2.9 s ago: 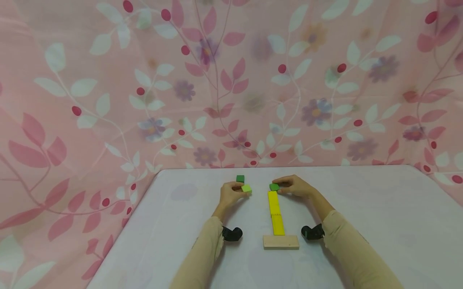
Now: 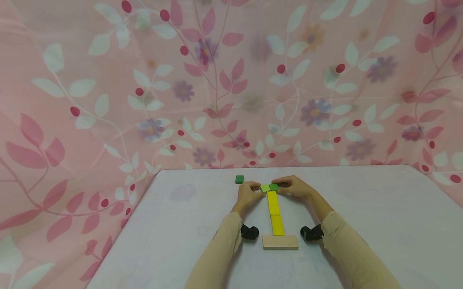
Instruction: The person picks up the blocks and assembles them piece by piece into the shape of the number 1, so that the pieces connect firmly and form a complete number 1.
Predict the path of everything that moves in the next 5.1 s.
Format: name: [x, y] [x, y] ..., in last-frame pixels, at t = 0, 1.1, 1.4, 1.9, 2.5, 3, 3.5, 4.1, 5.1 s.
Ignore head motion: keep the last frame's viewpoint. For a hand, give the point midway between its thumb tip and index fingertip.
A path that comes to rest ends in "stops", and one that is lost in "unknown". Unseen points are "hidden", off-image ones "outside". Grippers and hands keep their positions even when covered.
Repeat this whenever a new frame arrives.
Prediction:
left hand: [262, 191] [262, 191] [261, 191] [256, 190] [239, 184] [233, 181] [235, 178] [239, 179] [243, 185]

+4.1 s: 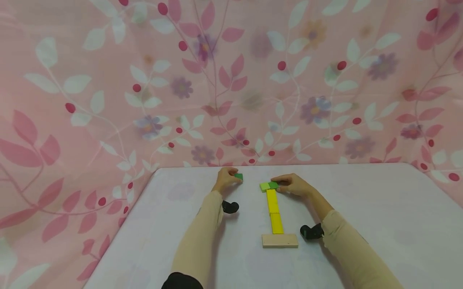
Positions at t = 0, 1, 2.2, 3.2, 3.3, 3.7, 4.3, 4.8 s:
dark green cube block: [239, 177] [243, 181] [257, 188] stops
left hand: [238, 177] [243, 183] [256, 189] [259, 189] stops

